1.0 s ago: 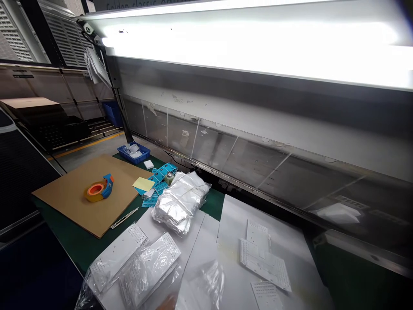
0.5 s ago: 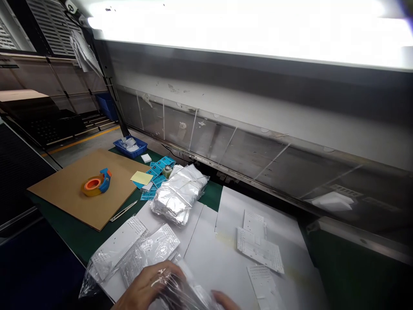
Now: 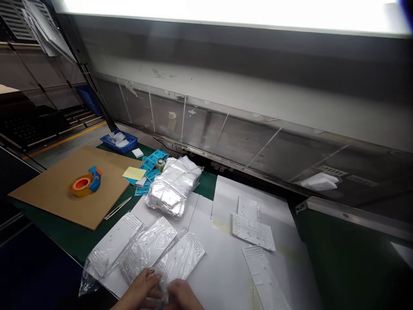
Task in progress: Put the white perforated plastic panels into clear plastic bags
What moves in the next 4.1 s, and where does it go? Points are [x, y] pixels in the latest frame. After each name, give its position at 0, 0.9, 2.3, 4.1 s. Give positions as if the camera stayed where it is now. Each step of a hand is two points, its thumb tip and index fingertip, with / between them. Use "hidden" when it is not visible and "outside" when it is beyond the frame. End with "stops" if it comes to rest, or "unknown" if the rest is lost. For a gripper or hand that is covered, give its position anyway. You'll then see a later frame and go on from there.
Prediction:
white perforated panels in a clear bag: [180, 261] [188, 247] stops
clear plastic bag: hidden [169, 187] [174, 195] [181, 271]
left hand: [161, 273]/[156, 269] [158, 196]/[165, 190] [167, 191]/[169, 193] [182, 257]/[184, 263]
right hand: [168, 288]/[170, 294] [170, 193]/[174, 195] unknown

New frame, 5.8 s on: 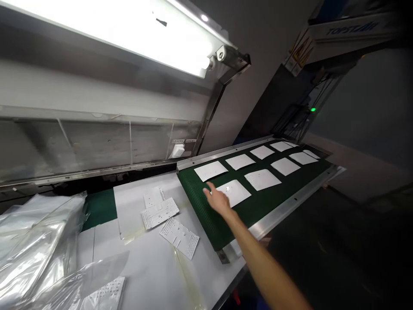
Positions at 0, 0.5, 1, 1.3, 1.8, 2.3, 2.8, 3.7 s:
clear plastic bag: hidden hidden [131, 283] [130, 292] hidden hidden hidden outside
white perforated plastic panel: [232, 192] [158, 229] [140, 248] [141, 243] [105, 272] [78, 295] outside outside
white perforated plastic panel: [210, 171] [210, 171] [210, 171] [210, 171] [210, 171] [200, 168] outside outside
right hand: [203, 195]/[204, 194] [180, 230]/[180, 231] [174, 202]/[175, 199] [149, 266]/[150, 240] [141, 252]/[141, 249] [202, 165]/[205, 163] outside outside

